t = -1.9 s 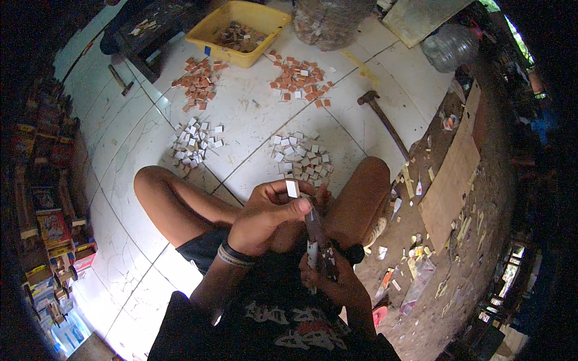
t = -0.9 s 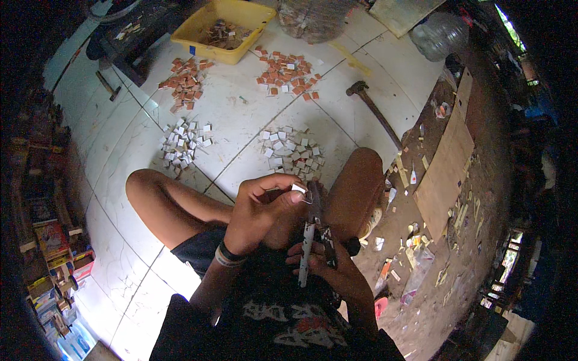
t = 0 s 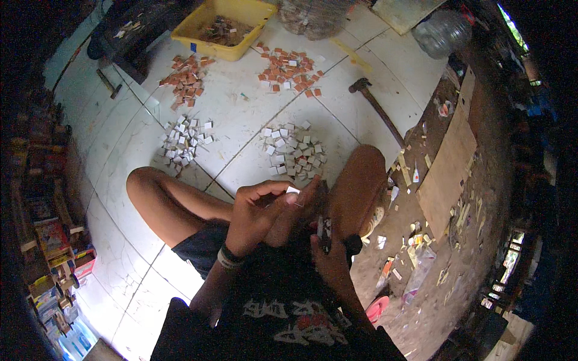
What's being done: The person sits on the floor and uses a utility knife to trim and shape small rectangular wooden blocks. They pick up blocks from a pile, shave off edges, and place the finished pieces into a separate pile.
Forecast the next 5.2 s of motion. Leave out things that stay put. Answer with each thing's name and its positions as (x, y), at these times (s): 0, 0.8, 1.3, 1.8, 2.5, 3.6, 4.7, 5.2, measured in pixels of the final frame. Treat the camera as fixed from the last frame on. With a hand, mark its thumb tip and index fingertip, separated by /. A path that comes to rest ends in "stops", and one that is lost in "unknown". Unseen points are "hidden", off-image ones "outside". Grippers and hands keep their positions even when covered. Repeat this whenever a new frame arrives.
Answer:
metal pliers-like cutting tool: (324, 221) (332, 224) (323, 226) (316, 225) (318, 226) (313, 232) (325, 222) (322, 221)
small white block with wire: hidden (269, 152) (293, 181) (297, 192) (297, 196) (298, 193) (284, 178) (285, 176)
left hand: (291, 199)/(294, 193) (268, 155)/(265, 147) (290, 187)/(293, 172) (288, 199)/(297, 186) (290, 202)/(301, 187) (297, 196)/(301, 185) (285, 181)/(289, 181) (287, 180)/(291, 182)
right hand: (313, 235)/(319, 223) (322, 243)/(324, 231) (316, 245)/(329, 217) (312, 250)/(318, 230) (312, 250)/(317, 240) (304, 263)/(313, 233) (318, 245)/(329, 210) (314, 244)/(326, 210)

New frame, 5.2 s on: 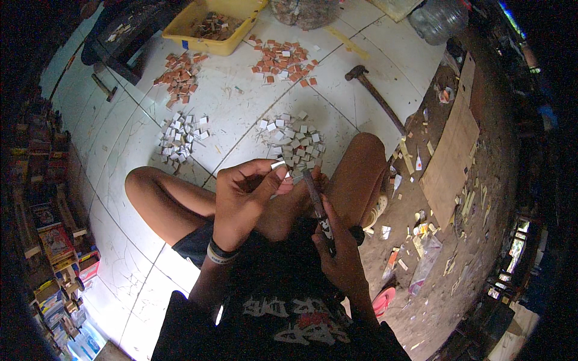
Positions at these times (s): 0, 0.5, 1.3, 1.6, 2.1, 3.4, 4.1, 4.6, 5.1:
metal pliers-like cutting tool: (321, 211) (318, 214) (316, 223) (312, 227) (321, 217) (325, 217) (336, 213) (319, 211) (318, 213)
small white block with wire: (279, 166) (278, 167) (286, 173) (285, 174) (291, 168) (292, 180) hidden hidden hidden
small white block with wire: (263, 125) (263, 125) (263, 125) (263, 125) (263, 125) (263, 125) (257, 120) (299, 161) (298, 170)
left hand: (281, 170)/(286, 172) (282, 171)/(286, 172) (306, 184)/(310, 167) (303, 187)/(311, 170) (294, 177)/(297, 171) (289, 187)/(288, 182) (259, 123)/(259, 119) (286, 171)/(286, 161) (288, 180)/(289, 169)
right hand: (314, 236)/(325, 200) (313, 235)/(323, 198) (307, 255)/(316, 215) (306, 266)/(310, 224) (311, 246)/(317, 214) (313, 233)/(317, 225) (326, 232)/(327, 219) (314, 230)/(317, 215) (310, 235)/(320, 213)

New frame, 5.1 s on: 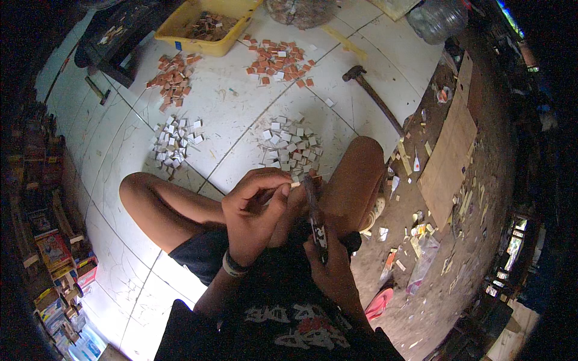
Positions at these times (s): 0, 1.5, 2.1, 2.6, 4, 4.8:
metal pliers-like cutting tool: (315, 219) (321, 216) (321, 226) (312, 237) (318, 223) (349, 222)
small white block with wire: (295, 184) (286, 182) (274, 193) (270, 190) (261, 189) hidden
left hand: (284, 189)/(286, 177) (280, 181)/(282, 170) (308, 191)/(307, 169) (301, 196)/(309, 182) (292, 194)/(296, 188) (281, 150)/(282, 145)
right hand: (308, 242)/(318, 220) (320, 240)/(327, 206) (316, 245)/(323, 212) (304, 271)/(310, 230) (311, 258)/(317, 230) (336, 240)/(351, 217)

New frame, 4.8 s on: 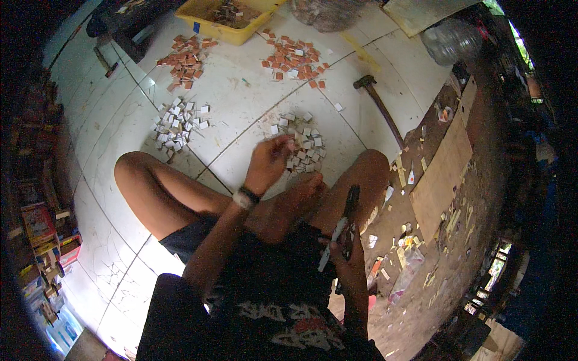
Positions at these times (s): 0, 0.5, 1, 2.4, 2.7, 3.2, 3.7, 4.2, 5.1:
metal pliers-like cutting tool: (346, 226) (339, 225) (320, 224) (317, 222) (318, 218) (324, 214) (308, 220) stops
small white block with wire: hidden (265, 133) (297, 171) (298, 186) (293, 183) (275, 177) (292, 185) (290, 191) (291, 190)
left hand: (288, 146)/(288, 142) (265, 138)/(266, 128) (294, 176)/(300, 166) (294, 189)/(298, 180) (289, 187)/(293, 177) (274, 180)/(274, 171) (290, 190)/(291, 179) (284, 193)/(292, 182) (291, 188)/(293, 181)
right hand: (331, 242)/(348, 221) (325, 245)/(338, 223) (310, 245)/(328, 210) (308, 247)/(323, 215) (308, 251)/(325, 219) (312, 235)/(327, 210) (301, 245)/(314, 209) (305, 247)/(315, 211) (306, 248)/(318, 213)

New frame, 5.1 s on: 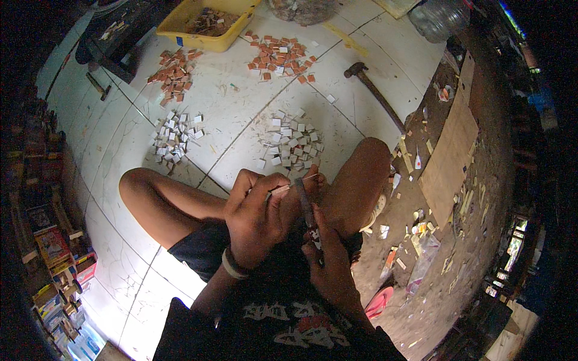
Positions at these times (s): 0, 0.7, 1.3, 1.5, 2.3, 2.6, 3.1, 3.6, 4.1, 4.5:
metal pliers-like cutting tool: (309, 220) (307, 221) (308, 215) (307, 211) (322, 212) (318, 213) (315, 213) (314, 219) (310, 231) (315, 221)
small white block with wire: (281, 189) (279, 188) (287, 181) (284, 172) (279, 176) (282, 176) (278, 176) (271, 176) (277, 179) (281, 169)
left hand: (281, 187)/(282, 180) (280, 187)/(282, 179) (277, 182)/(284, 170) (280, 176)/(283, 169) (276, 172)/(279, 179) (279, 173)/(282, 180) (276, 173)/(279, 178) (291, 178)/(287, 153) (297, 188)/(301, 173) (285, 178)/(292, 175)
right hand: (308, 245)/(316, 209) (303, 250)/(314, 211) (313, 239)/(318, 192) (309, 228)/(315, 187) (318, 237)/(327, 199) (315, 236)/(323, 198) (313, 238)/(320, 201) (310, 238)/(318, 202) (300, 273)/(312, 220) (310, 260)/(324, 208)

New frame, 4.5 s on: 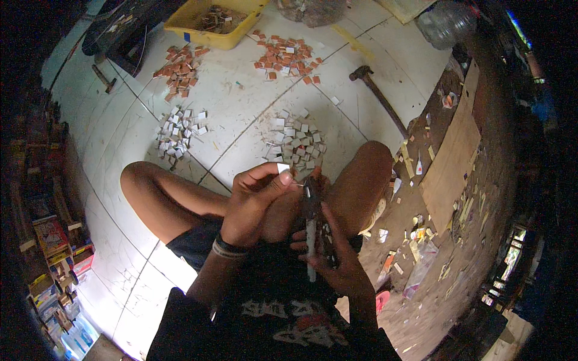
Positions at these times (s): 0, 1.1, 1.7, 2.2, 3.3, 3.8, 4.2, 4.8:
metal pliers-like cutting tool: (315, 221) (319, 223) (317, 228) (321, 235) (306, 255) (336, 219) (323, 201) (314, 191)
small white block with wire: (284, 168) (295, 186) (295, 194) (309, 206) hidden hidden hidden hidden
small white block with wire: (264, 162) (264, 162) (264, 162) (264, 162) (265, 157) (266, 154) (255, 154) (252, 154)
left hand: (287, 177)/(294, 174) (298, 194)/(304, 187) (297, 202)/(302, 196) (307, 212)/(313, 201) (270, 152)/(264, 141) (269, 157)/(273, 147) (274, 159)/(278, 152) (272, 167)/(276, 154)
right hand: (309, 260)/(325, 209) (310, 261)/(328, 208) (302, 261)/(305, 238) (296, 251)/(303, 250) (305, 272)/(311, 256) (324, 250)/(326, 240) (316, 235)/(321, 221) (311, 223)/(315, 212)

